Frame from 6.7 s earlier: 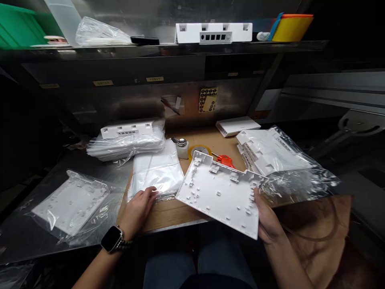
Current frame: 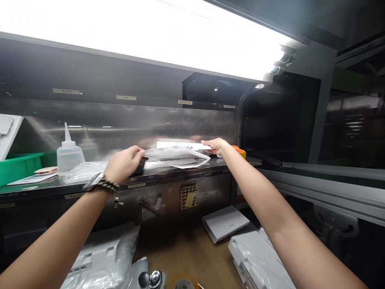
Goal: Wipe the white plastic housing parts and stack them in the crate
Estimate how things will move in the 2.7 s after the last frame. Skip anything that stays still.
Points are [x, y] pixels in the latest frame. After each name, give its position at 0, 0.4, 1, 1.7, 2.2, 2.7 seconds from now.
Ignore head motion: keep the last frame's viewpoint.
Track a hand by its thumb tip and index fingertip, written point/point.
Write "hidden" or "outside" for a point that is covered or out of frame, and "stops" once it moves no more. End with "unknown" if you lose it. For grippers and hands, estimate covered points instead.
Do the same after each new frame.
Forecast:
white router housing with ports: [183, 146] [186, 163] [183, 168] stops
strip of printed labels: [176, 157] [106, 205] outside outside outside outside
left hand: [145, 152]/[144, 156] [57, 213]/[46, 202] outside outside unknown
right hand: [201, 142]/[202, 143] [203, 155]/[206, 157] outside outside [223, 235]/[225, 238] outside

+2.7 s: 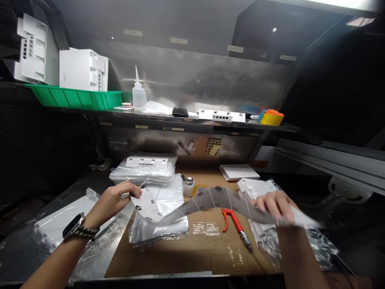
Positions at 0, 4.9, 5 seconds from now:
strip of printed labels: [208, 198] [203, 155] [201, 153]
left hand: [134, 197]/[139, 199] [200, 157]/[201, 156] [199, 156]/[199, 155]
right hand: [286, 208]/[255, 198] [206, 131]/[206, 129] [214, 134]/[212, 131]

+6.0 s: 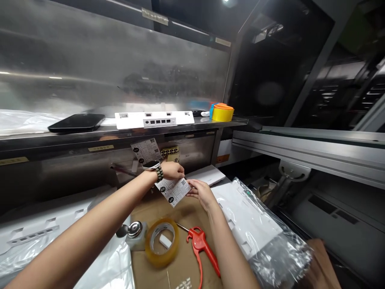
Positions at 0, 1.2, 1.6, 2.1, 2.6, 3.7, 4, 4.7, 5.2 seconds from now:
strip of printed labels: [158, 167] [156, 162] [157, 160] [168, 174] [168, 176] [162, 169] [158, 162] stops
white printed label: [178, 195] [183, 195] [188, 188] [192, 190] [193, 189] [187, 205] stops
left hand: [186, 178]/[181, 178] [186, 178]/[184, 180] [190, 175]/[188, 176] [181, 174]/[178, 172] [181, 173]/[179, 171] [179, 171]/[176, 171] [178, 171]/[177, 171] [180, 170]/[179, 171] [175, 172]/[176, 167]
right hand: [189, 180]/[185, 183] [186, 178]/[186, 183] [195, 177]/[190, 182] [197, 182]/[197, 189] [193, 186]/[193, 193] [192, 192]/[190, 187] [182, 171]/[180, 171] [181, 169]/[181, 172] [187, 175]/[187, 180]

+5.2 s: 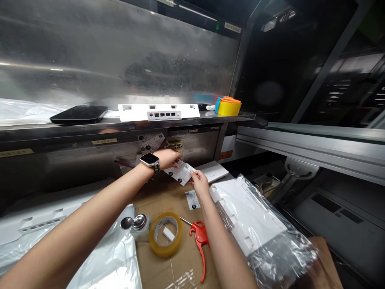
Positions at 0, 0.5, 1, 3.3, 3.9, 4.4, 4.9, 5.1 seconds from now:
white printed label: [192, 200] [192, 200] [192, 200] [192, 201] [194, 208] outside outside outside
white printed label: [186, 174] [188, 170] [189, 176] [172, 273] [166, 273] stops
left hand: [178, 167]/[179, 162] [177, 165]/[176, 163] [178, 166]/[177, 164] outside outside/[164, 283] outside/[157, 279] outside/[162, 285] outside/[165, 286]
right hand: [190, 170]/[190, 175] [188, 174]/[188, 181] [189, 178]/[188, 184] [191, 197]/[195, 193] [189, 201]/[192, 195] outside/[167, 269] outside outside

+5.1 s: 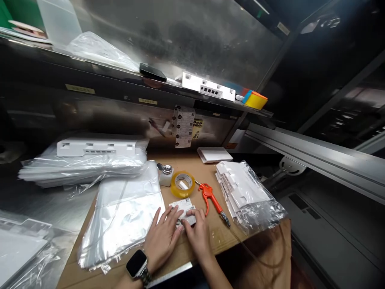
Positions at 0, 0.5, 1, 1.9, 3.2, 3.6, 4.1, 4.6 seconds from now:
white printed label: [186, 219] [187, 220] [186, 219] [188, 224] [187, 241] [180, 261] stops
white printed label: [181, 206] [181, 206] [181, 206] [181, 209] [182, 221] [174, 236] [174, 238] [175, 241]
red pen: [158, 128] [157, 129] [159, 115] [243, 219] [217, 222] [208, 240] [204, 240] [207, 217]
left hand: [181, 227]/[183, 211] [184, 230]/[185, 216] [184, 232]/[183, 216] [181, 231]/[183, 222] [185, 253]/[191, 234] [178, 283]/[183, 252] [179, 282]/[183, 250] [185, 284]/[184, 256]
right hand: [186, 220]/[187, 217] [160, 127]/[159, 128] [154, 105]/[156, 108] [249, 202]/[236, 206] [196, 219]/[205, 225] [186, 239]/[196, 244] [183, 242]/[194, 247] [186, 222]/[196, 225]

